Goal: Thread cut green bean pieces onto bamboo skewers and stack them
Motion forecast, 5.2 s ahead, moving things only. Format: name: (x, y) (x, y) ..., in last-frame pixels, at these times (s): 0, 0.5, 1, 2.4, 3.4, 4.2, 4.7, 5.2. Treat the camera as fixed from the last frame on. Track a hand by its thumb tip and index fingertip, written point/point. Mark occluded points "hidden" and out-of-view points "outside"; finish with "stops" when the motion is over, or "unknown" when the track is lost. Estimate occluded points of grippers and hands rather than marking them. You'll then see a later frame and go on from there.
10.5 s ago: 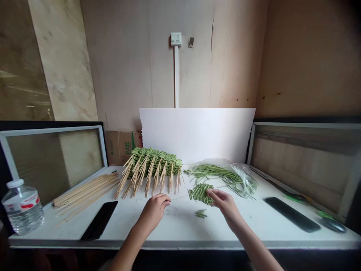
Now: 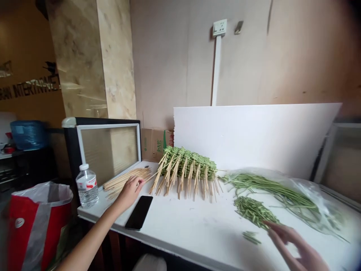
bamboo skewer: (144, 181) (234, 228) (222, 222) (240, 219) (240, 220) (238, 220) (240, 224) (241, 226)
left hand: (143, 182)/(143, 185) (218, 237)/(215, 244) (226, 235)/(221, 235) (221, 230)/(217, 244) (222, 232)/(217, 246) (217, 231)/(216, 231) (221, 233)/(222, 237) (222, 238)/(222, 240)

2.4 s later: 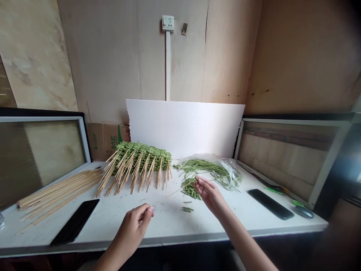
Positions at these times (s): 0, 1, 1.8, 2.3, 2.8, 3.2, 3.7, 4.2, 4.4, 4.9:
bamboo skewer: (172, 194) (172, 195) (171, 196) (172, 198) (172, 200) (174, 200) (172, 201) (173, 206) (171, 208) (172, 214)
cut green bean piece: (196, 181) (194, 181) (194, 181) (194, 182) (196, 181) (195, 182) (197, 181) (187, 187) (183, 192) (179, 198)
left hand: (154, 208)/(151, 221) (154, 209)/(151, 222) (152, 210)/(154, 210) (154, 211)/(158, 213) (155, 214)/(156, 216) (158, 215)/(159, 224) (154, 217)/(157, 214) (160, 220)/(164, 226) (161, 218)/(165, 229) (165, 221)/(168, 238)
right hand: (200, 180)/(197, 176) (197, 180)/(194, 180) (197, 180)/(195, 181) (197, 180)/(194, 182) (198, 180)/(195, 181) (198, 180)/(195, 182) (198, 180)/(196, 182) (191, 186)/(189, 188) (185, 190)/(183, 196) (181, 197)/(179, 203)

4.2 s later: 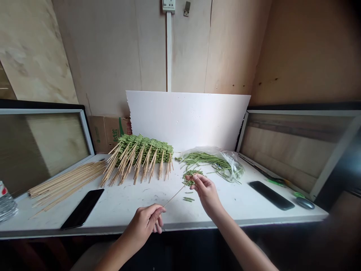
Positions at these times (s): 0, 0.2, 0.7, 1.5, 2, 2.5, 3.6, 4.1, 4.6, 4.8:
bamboo skewer: (175, 196) (173, 198) (173, 203) (161, 191) (170, 193) (175, 196) (173, 195) (172, 192) (171, 195) (170, 196)
cut green bean piece: (189, 178) (184, 183) (181, 188) (165, 181) (174, 188) (178, 193) (174, 194) (175, 191) (173, 193) (173, 194)
cut green bean piece: hidden hidden hidden (190, 192) (194, 177) (193, 176) (193, 180) (191, 179) (186, 180) (181, 183)
left hand: (162, 208)/(166, 214) (163, 207)/(167, 216) (167, 209)/(170, 224) (160, 200)/(162, 207) (163, 204)/(165, 211) (164, 205)/(166, 211) (158, 204)/(159, 210) (157, 203)/(158, 204) (153, 206)/(158, 210) (153, 207)/(159, 211)
right hand: (193, 177)/(190, 179) (187, 181)/(185, 186) (183, 187)/(180, 193) (190, 190)/(189, 191) (193, 178)/(191, 180) (199, 172)/(194, 175) (194, 178)/(191, 180) (194, 176)/(191, 179) (190, 179)/(187, 182) (184, 184)/(182, 188)

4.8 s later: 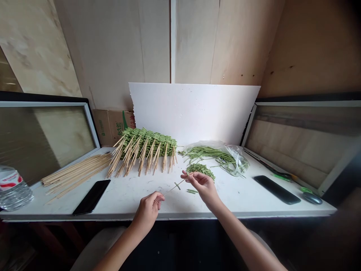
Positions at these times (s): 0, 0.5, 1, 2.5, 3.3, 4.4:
cut green bean piece: (185, 175) (180, 183) stops
cut green bean piece: (192, 190) (193, 190) (193, 190) (194, 172) stops
right hand: (189, 176)/(187, 180) (182, 185)/(180, 189) (192, 187)/(194, 189) (200, 170)/(197, 171) (200, 171)/(197, 172) (196, 171)/(194, 173)

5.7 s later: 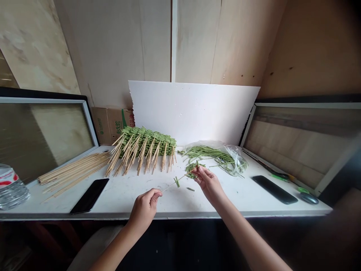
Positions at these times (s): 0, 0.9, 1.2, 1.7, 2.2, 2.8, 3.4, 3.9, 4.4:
bamboo skewer: (174, 183) (174, 184) (173, 186) (173, 183) (172, 185) (172, 188) (171, 190) (169, 182) (171, 181)
cut green bean piece: (195, 169) (194, 170) (196, 171) (195, 171) (193, 173) (181, 182) (179, 186) (174, 179) (175, 179)
cut green bean piece: (191, 189) (191, 189) (191, 189) (191, 189) (191, 189) hidden hidden (190, 189) (196, 173)
right hand: (200, 168)/(196, 170) (198, 169)/(195, 169) (196, 171)/(193, 171) (198, 169)/(195, 169) (195, 172)/(193, 173) (181, 185)/(181, 189) (179, 188)/(178, 189) (189, 188)/(191, 189) (198, 170)/(195, 173)

